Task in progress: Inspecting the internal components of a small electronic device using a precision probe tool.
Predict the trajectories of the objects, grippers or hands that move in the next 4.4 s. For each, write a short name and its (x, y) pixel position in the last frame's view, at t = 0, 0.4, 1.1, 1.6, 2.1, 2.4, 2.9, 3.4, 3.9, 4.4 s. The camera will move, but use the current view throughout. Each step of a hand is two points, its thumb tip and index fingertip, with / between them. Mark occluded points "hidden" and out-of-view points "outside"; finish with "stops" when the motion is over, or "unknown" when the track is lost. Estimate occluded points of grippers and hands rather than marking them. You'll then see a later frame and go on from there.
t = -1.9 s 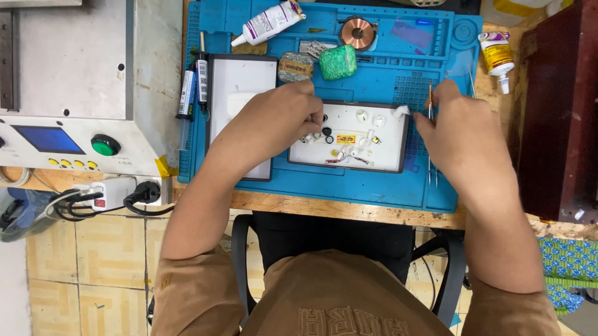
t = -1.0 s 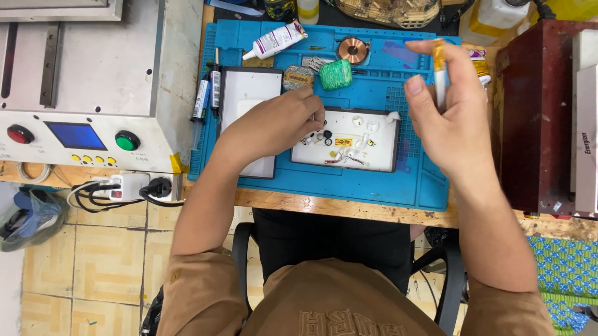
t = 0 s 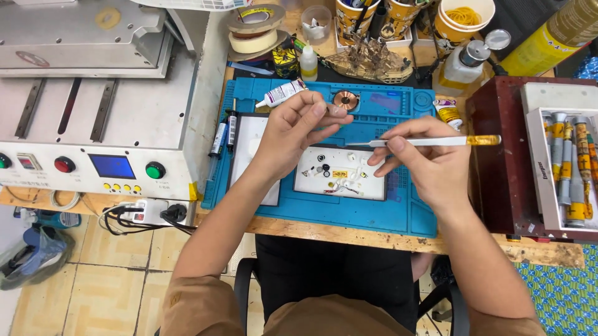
metal tweezers with orange-taped end: (425, 142) (421, 150) (375, 162) (368, 163) (376, 152) (415, 133) (405, 140) (410, 141) (408, 146) (407, 148)
tiny black component: (335, 110) (335, 107) (336, 170) (336, 170) (336, 166) (359, 156) (360, 161) (359, 158) (350, 158) (348, 161)
left hand: (322, 105)/(328, 110) (324, 105)/(331, 107) (295, 92)/(309, 95) (301, 94)/(315, 101) (304, 93)/(316, 101) (352, 166)/(346, 118) (362, 170)/(360, 143) (357, 164)/(357, 152) (354, 163)/(350, 153) (352, 165)/(346, 162)
right hand: (390, 140)/(387, 137) (383, 140)/(380, 132) (349, 170)/(346, 170) (347, 172)/(344, 169) (351, 159)/(351, 162) (403, 132)/(390, 136) (397, 137)/(382, 144) (399, 140)/(384, 146) (399, 145)/(383, 148) (398, 147)/(382, 151)

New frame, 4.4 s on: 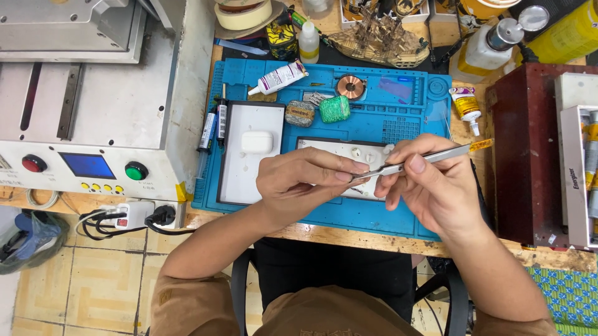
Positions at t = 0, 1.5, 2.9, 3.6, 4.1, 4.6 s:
metal tweezers with orange-taped end: (423, 160) (448, 146) (466, 161) (469, 190) (471, 201) (466, 203)
tiny black component: (353, 176) (361, 159) (370, 159) (359, 163) (358, 168) (366, 177)
left hand: (358, 184)/(352, 183) (351, 172)/(346, 151) (357, 158)/(359, 147) (354, 157)/(348, 153) (348, 165)/(342, 153) (347, 177)/(347, 162)
right hand: (413, 159)/(393, 161) (435, 143)/(418, 145) (425, 164)/(416, 150) (412, 188)/(407, 175) (413, 197)/(403, 182) (410, 199)/(407, 180)

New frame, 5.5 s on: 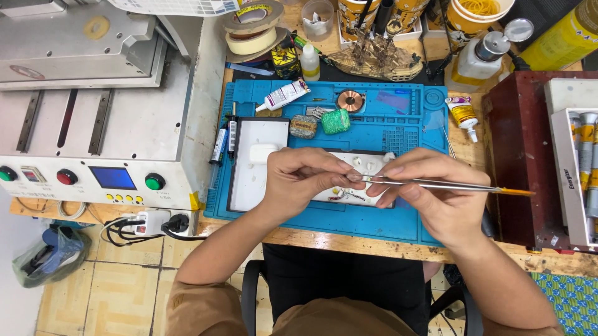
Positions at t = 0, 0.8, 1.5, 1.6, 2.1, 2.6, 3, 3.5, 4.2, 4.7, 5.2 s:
metal tweezers with orange-taped end: (445, 186) (445, 188) (440, 177) (439, 175) (430, 170) (415, 167) (414, 166) (427, 161) (461, 148) (461, 147) (473, 159)
tiny black component: (359, 177) (358, 177) (355, 177) (355, 177) (352, 178) (351, 181) (351, 180) (357, 171) (380, 147) stops
white earbud shell: (357, 161) (357, 161) (357, 161) (357, 161) (357, 161) (357, 161) (357, 161) (357, 161) (357, 161) (365, 161) (352, 139)
left hand: (343, 183)/(348, 169) (346, 181)/(352, 172) (347, 184)/(353, 172) (347, 182)/(354, 173) (346, 183)/(354, 175) (347, 185)/(349, 178) (347, 186)/(350, 179) (332, 157)/(349, 139) (354, 166)/(360, 157) (363, 165)/(366, 155) (347, 138)/(361, 126)
right hand: (403, 190)/(392, 173) (398, 191)/(390, 172) (400, 183)/(388, 170) (402, 180)/(389, 168) (400, 177)/(386, 167) (395, 172)/(378, 169) (395, 168)/(378, 167) (408, 162)/(390, 160) (437, 148)/(415, 140) (434, 143)/(415, 138) (434, 150)/(420, 144)

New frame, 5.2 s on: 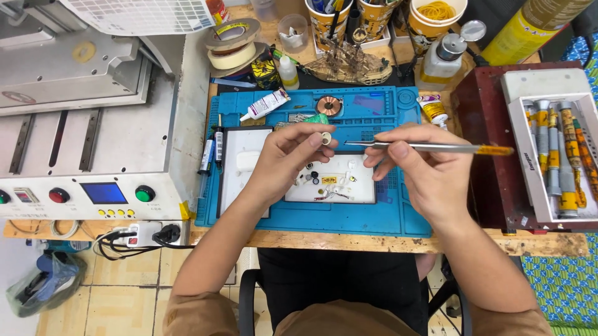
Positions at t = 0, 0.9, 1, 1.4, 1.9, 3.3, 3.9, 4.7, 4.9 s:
metal tweezers with orange-taped end: (428, 147) (405, 195) (405, 195) (409, 190) (410, 143) (414, 156) (408, 150) (416, 176) (415, 185)
tiny black component: (346, 143) (332, 156) (331, 156) (332, 157) (367, 173) (371, 194) (351, 177) (329, 163) (331, 160)
white earbud shell: (325, 138) (330, 161) (331, 161) (331, 161) (334, 167) (332, 168) (331, 165) stops
left hand: (319, 138)/(332, 126) (324, 163)/(337, 154) (324, 164)/(337, 153) (324, 165)/(335, 153) (325, 175)/(337, 158) (328, 179)/(337, 159) (328, 175)/(333, 158) (325, 171)/(324, 156) (330, 173)/(332, 151)
right hand: (393, 141)/(382, 136) (356, 180)/(360, 167) (356, 180)/(358, 166) (359, 175)/(357, 163) (409, 150)/(393, 151) (414, 163)/(396, 168) (395, 154)/(379, 160) (371, 170)/(367, 165) (368, 171)/(365, 167)

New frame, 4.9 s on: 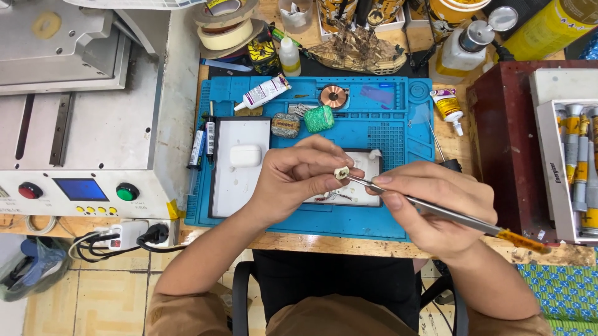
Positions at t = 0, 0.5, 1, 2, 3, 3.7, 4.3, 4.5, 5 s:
metal tweezers with orange-taped end: (443, 212) (432, 220) (434, 223) (435, 228) (439, 241) (439, 243) (439, 245) (439, 246) (447, 245)
tiny black component: (343, 175) (344, 171) (344, 172) (340, 172) (345, 199) stops
white earbud shell: (341, 173) (342, 170) (342, 171) (341, 170) (349, 198) stops
left hand: (339, 185)/(344, 162) (340, 182)/(347, 162) (339, 183)/(345, 163) (339, 183)/(344, 163) (342, 209)/(353, 187) stops
right hand: (386, 191)/(383, 184) (379, 191)/(377, 183) (380, 194)/(376, 186) (387, 201)/(382, 191) (405, 243)/(380, 212) (400, 243)/(376, 212) (398, 247)/(375, 213) (401, 247)/(375, 215) (416, 252)/(388, 216)

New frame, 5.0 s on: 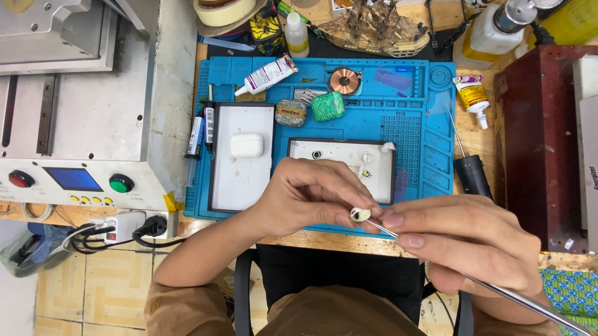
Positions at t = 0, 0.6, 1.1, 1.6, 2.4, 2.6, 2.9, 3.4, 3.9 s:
right hand: (437, 284)/(405, 238) (415, 271)/(390, 232) (417, 273)/(393, 231) (427, 274)/(395, 235) (426, 271)/(394, 229) stops

